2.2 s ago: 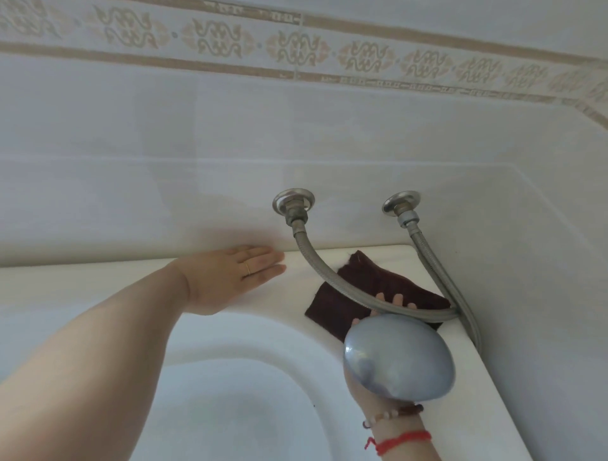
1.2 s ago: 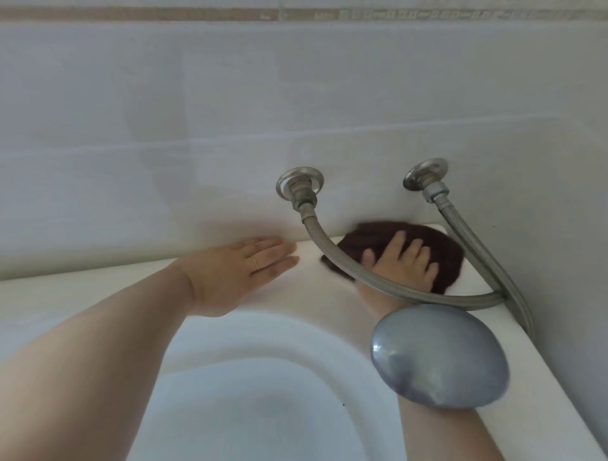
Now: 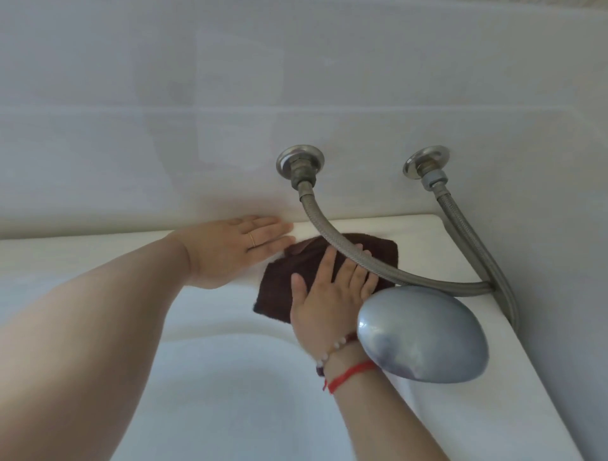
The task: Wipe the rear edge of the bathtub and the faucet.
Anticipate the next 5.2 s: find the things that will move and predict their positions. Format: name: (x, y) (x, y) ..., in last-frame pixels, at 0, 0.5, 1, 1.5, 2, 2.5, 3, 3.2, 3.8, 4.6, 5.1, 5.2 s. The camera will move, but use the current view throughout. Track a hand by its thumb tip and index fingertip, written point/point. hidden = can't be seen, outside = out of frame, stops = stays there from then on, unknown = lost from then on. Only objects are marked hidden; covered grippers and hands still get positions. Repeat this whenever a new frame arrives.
dark brown cloth: (323, 276) (356, 247) (357, 250) (329, 264) (333, 266) (344, 267) (328, 277) (257, 276) (224, 265) (319, 277) (276, 275) (279, 271)
left hand: (230, 264)/(285, 231) (234, 260)/(282, 230) (237, 257)/(287, 224) (228, 242)/(240, 219) (161, 235)/(171, 220) (159, 235)/(172, 224) (160, 234)/(173, 222) (160, 235)/(171, 224) (161, 236)/(164, 229) (157, 235)/(170, 219) (159, 237)/(170, 223) (162, 237)/(169, 228)
right hand: (299, 274)/(336, 248) (322, 245)/(355, 236) (330, 246)/(366, 220) (304, 262)/(339, 233) (305, 259)/(343, 226) (325, 260)/(372, 236) (307, 258)/(350, 231) (221, 287)/(257, 246) (188, 275)/(221, 233) (308, 266)/(349, 240) (239, 287)/(293, 241) (242, 289)/(298, 240)

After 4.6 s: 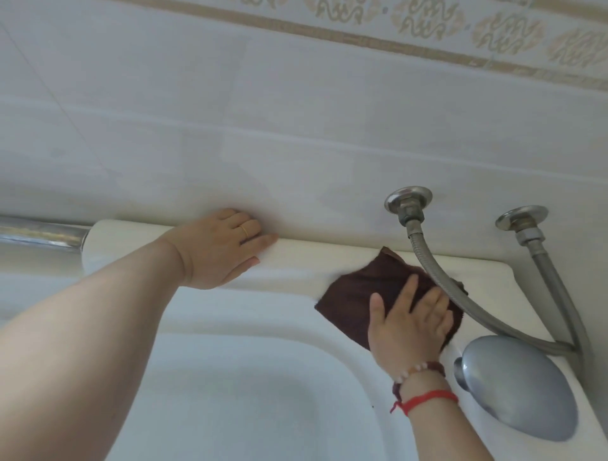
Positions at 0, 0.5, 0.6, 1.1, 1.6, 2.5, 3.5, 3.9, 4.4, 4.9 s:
dark brown cloth: (389, 304) (348, 294) (351, 291) (354, 292) (357, 294) (275, 269) (252, 268) (326, 273) (336, 272) (281, 270)
left hand: (264, 242)/(267, 227) (264, 244)/(262, 229) (265, 244)/(259, 233) (247, 264)/(246, 248) (165, 258)/(167, 224) (160, 243)/(168, 218) stops
right hand: (382, 292)/(422, 274) (310, 298)/(369, 266) (311, 301)/(374, 265) (304, 303)/(377, 262) (308, 299)/(380, 263) (232, 283)/(274, 246) (215, 303)/(250, 241) (289, 292)/(326, 250) (293, 287)/(340, 245) (244, 295)/(265, 235)

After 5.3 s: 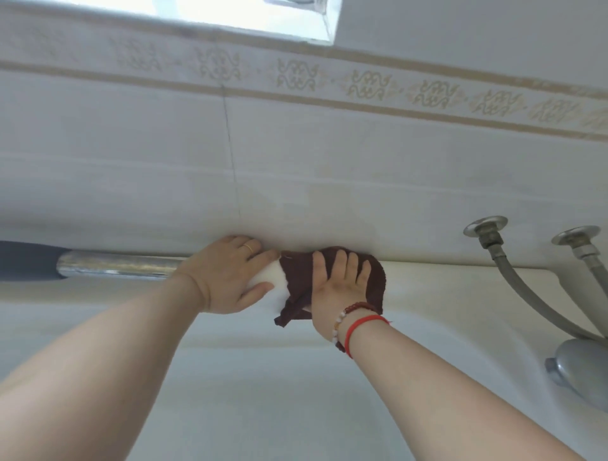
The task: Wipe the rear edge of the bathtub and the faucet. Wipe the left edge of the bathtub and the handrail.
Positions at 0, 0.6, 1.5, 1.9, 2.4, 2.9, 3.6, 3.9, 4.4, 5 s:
dark brown cloth: (331, 286) (334, 282) (276, 278) (276, 281) (265, 279) (262, 282) (261, 281) (232, 280) (216, 281) (153, 281)
left hand: (276, 271)/(272, 250) (190, 273)/(195, 250) (186, 272)/(190, 252) (191, 276)/(190, 252) (191, 273)/(196, 245) (174, 283)/(192, 247) (71, 268)/(81, 244) (72, 267)/(84, 241) stops
right hand: (308, 300)/(319, 246) (310, 293)/(327, 242) (268, 320)/(261, 256) (229, 309)/(261, 240) (219, 306)/(243, 238) (225, 299)/(248, 238) (221, 300)/(251, 239) (208, 307)/(221, 246) (194, 305)/(200, 251) (149, 292)/(142, 244)

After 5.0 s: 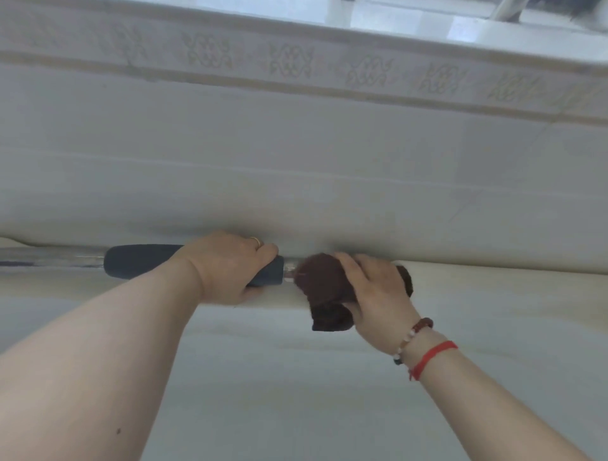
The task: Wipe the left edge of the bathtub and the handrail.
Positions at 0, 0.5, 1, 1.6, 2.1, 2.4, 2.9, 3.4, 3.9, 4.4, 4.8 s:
dark brown cloth: (350, 288) (334, 289) (311, 285) (316, 283) (275, 279) (262, 277) (257, 277) (263, 280) (254, 277) (251, 275) (214, 274)
left hand: (276, 274)/(279, 247) (277, 277)/(279, 248) (280, 285)/(274, 253) (217, 271)/(221, 242) (220, 275)/(219, 240) (217, 279)/(216, 239) (216, 271)/(212, 240) (147, 281)/(155, 244) (129, 260)/(134, 242) (130, 260)/(134, 240) (127, 260)/(135, 236)
right hand: (343, 298)/(338, 253) (330, 298)/(325, 257) (303, 299)/(298, 276) (314, 320)/(304, 278) (267, 303)/(271, 256) (231, 302)/(243, 279) (232, 269)/(237, 240) (243, 281)/(242, 241) (224, 286)/(234, 238) (219, 304)/(234, 253) (187, 307)/(207, 258)

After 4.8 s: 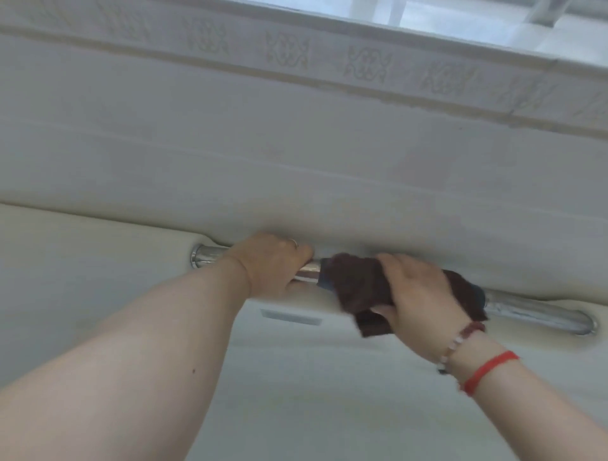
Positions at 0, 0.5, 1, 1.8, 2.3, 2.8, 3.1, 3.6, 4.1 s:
dark brown cloth: (401, 294) (363, 286) (362, 286) (270, 273) (258, 270) (256, 267) (254, 265) (257, 268) (259, 267)
left hand: (314, 270)/(312, 245) (316, 274)/(311, 250) (190, 236)/(199, 230) (177, 226)/(190, 232) (178, 225)/(191, 234) (178, 228)/(186, 235) (177, 232)/(187, 235) (177, 234)/(185, 237) (175, 236)/(183, 239)
right hand: (374, 323)/(387, 276) (341, 296)/(341, 268) (339, 294)/(330, 252) (253, 328)/(255, 267) (230, 306)/(234, 262) (217, 285)/(225, 236) (217, 297)/(226, 238) stops

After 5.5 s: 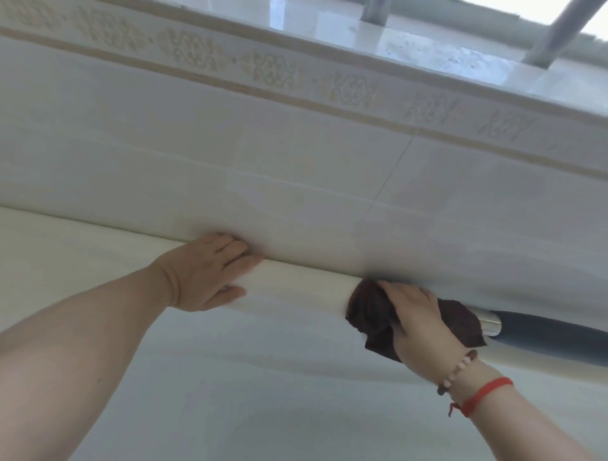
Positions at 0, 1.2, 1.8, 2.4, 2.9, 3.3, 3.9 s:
dark brown cloth: (410, 320) (341, 306) (338, 304) (304, 297) (305, 297) (212, 284) (256, 291)
left hand: (251, 275)/(254, 246) (250, 275)/(254, 246) (246, 282)/(253, 249) (205, 279)/(211, 244) (147, 278)/(145, 234) (151, 280)/(146, 236) (146, 278)/(145, 235)
right hand: (388, 315)/(371, 280) (313, 311)/(334, 269) (315, 327)/(325, 267) (265, 296)/(285, 246) (269, 306)/(287, 254) (171, 288)/(198, 258) (219, 282)/(241, 240)

